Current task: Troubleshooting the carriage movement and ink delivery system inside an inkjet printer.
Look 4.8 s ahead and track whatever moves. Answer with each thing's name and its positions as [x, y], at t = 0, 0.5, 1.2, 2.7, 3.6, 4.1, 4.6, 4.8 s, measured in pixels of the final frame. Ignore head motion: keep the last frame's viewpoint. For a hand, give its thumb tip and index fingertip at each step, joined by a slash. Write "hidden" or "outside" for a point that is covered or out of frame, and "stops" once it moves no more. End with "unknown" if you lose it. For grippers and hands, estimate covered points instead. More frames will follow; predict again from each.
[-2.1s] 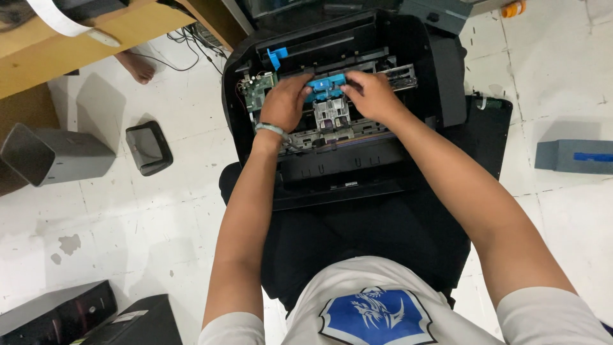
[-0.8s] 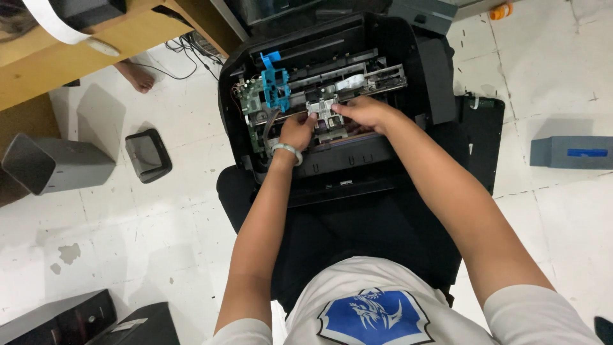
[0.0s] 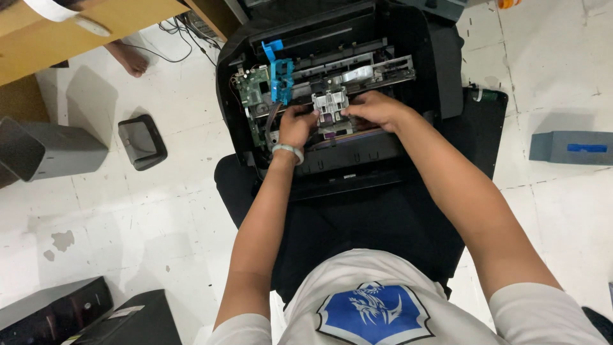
open black inkjet printer: [338, 101] [338, 101] [338, 101] [338, 101] [339, 132] [340, 135] [336, 127] [341, 135]
left hand: [320, 111]/[309, 107] [314, 113]/[306, 112] [319, 111]/[306, 112] [237, 139]/[213, 128] [225, 160]/[227, 154] [233, 166]/[229, 161] [226, 156]/[222, 154] [213, 153]/[212, 152]
right hand: [343, 113]/[346, 109] [335, 115]/[344, 114] [337, 112]/[350, 112] [476, 108]/[477, 100] [453, 130]/[451, 131] [440, 182]/[441, 158] [449, 97]/[444, 90] [466, 121]/[464, 115]

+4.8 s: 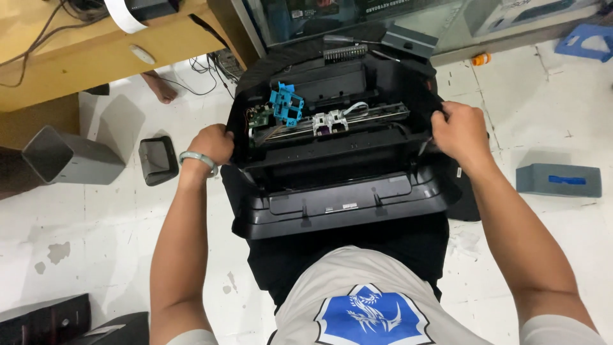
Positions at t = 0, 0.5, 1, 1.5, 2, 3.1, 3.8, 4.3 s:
open black inkjet printer: [337, 132] [337, 153] [330, 162] [335, 163] stops
left hand: [230, 133]/[228, 137] [232, 168]/[229, 167] [225, 172]/[219, 158] [305, 165]/[302, 166] [301, 176]/[304, 171] [303, 161]/[297, 160] [317, 167]/[315, 144] [319, 173]/[317, 139]
right hand: [437, 115]/[437, 113] [432, 142]/[433, 132] [420, 144]/[425, 135] [375, 140]/[377, 135] [332, 161]/[316, 132] [317, 169]/[305, 138] [340, 154]/[338, 136] [347, 170]/[338, 131]

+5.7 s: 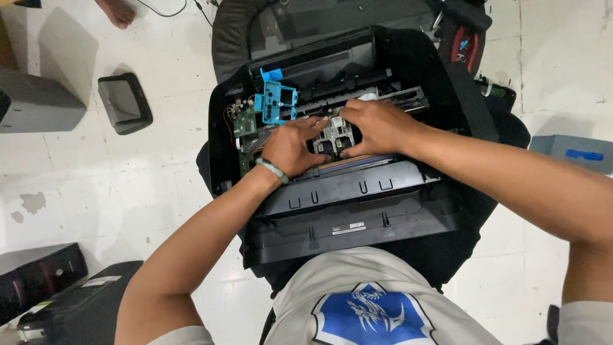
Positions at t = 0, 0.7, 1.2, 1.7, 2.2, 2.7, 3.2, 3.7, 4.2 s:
open black inkjet printer: [343, 143] [343, 139] [339, 139] [336, 151] [347, 183] [339, 132] [339, 127] stops
left hand: [326, 160]/[327, 120] [325, 159]/[328, 125] [326, 163]/[326, 133] [325, 178]/[327, 159] [331, 210]/[342, 195] [322, 164]/[328, 125] [318, 165]/[316, 108] [310, 165]/[312, 118] [303, 158]/[307, 119]
right hand: [345, 156]/[341, 118] [347, 161]/[342, 122] [347, 162]/[339, 123] [343, 177]/[339, 141] [356, 204]/[354, 174] [345, 157]/[345, 120] [351, 165]/[338, 120] [360, 160]/[342, 120] [353, 163]/[332, 118]

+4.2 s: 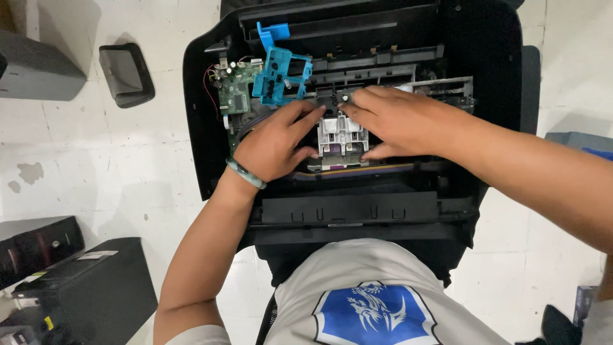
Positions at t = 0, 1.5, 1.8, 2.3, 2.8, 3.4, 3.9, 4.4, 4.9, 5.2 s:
left hand: [315, 152]/[323, 110] [328, 161]/[327, 107] [333, 161]/[330, 104] [335, 149]/[335, 104] [336, 161]/[334, 110] [334, 160]/[332, 109] [329, 161]/[335, 104] [329, 154]/[337, 104] [331, 153]/[339, 101] [333, 152]/[339, 108]
right hand: [367, 161]/[349, 111] [369, 117]/[364, 89] [372, 159]/[359, 107] [373, 163]/[358, 107] [355, 158]/[361, 113] [357, 156]/[359, 114] [356, 157]/[360, 111] [355, 161]/[351, 109] [342, 138]/[353, 105] [366, 71]/[367, 64]

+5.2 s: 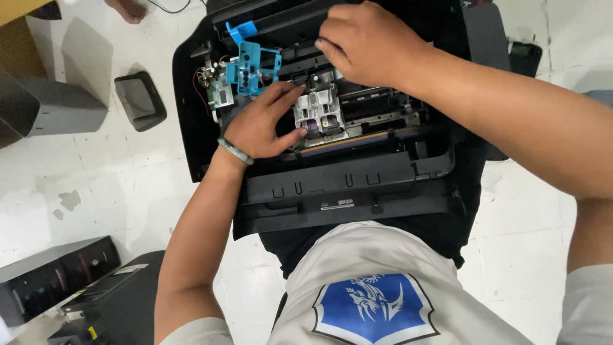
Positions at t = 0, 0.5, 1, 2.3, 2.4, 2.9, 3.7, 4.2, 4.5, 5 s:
left hand: [305, 129]/[304, 86] [304, 125]/[305, 88] [304, 122]/[305, 85] [317, 114]/[318, 104] [319, 113]/[321, 103] [319, 110]/[316, 101] [317, 109]/[317, 73] [315, 112]/[314, 71] [296, 134]/[302, 80] [306, 130]/[300, 78]
right hand: [321, 46]/[322, 40] [352, 118]/[348, 112] [332, 131]/[337, 130] [338, 130]/[335, 126] [337, 132]/[334, 128] [337, 125]/[338, 123] [323, 111]/[331, 110] [327, 123]/[337, 120] [323, 122]/[328, 111] [318, 131]/[313, 80]

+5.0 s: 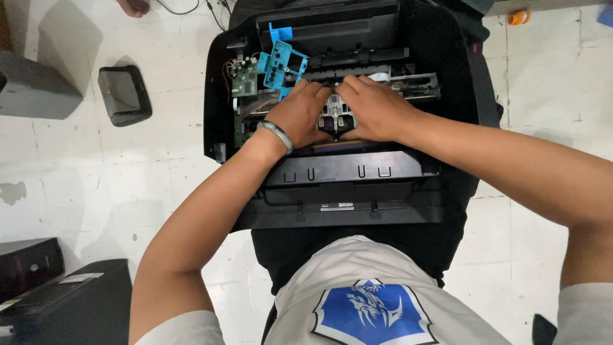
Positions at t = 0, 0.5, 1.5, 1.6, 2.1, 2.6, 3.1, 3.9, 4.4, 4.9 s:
blue plastic carriage cover: [284, 67] [284, 67] [284, 67] [284, 67] [282, 68] [330, 77] [340, 83] [343, 99] [346, 106] [348, 112]
left hand: [325, 142]/[327, 94] [325, 140]/[329, 92] [327, 143]/[331, 93] [338, 135]/[331, 91] [286, 75]/[254, 48] [322, 77]/[327, 60] [343, 94]/[342, 59] [329, 93]/[336, 70] [331, 89]/[334, 68] [335, 95]/[333, 75]
right hand: [341, 144]/[342, 97] [339, 141]/[339, 94] [340, 133]/[341, 94] [350, 108]/[348, 90] [358, 103]/[358, 88] [384, 89]/[382, 54] [376, 86]/[367, 67] [377, 82]/[369, 75] stops

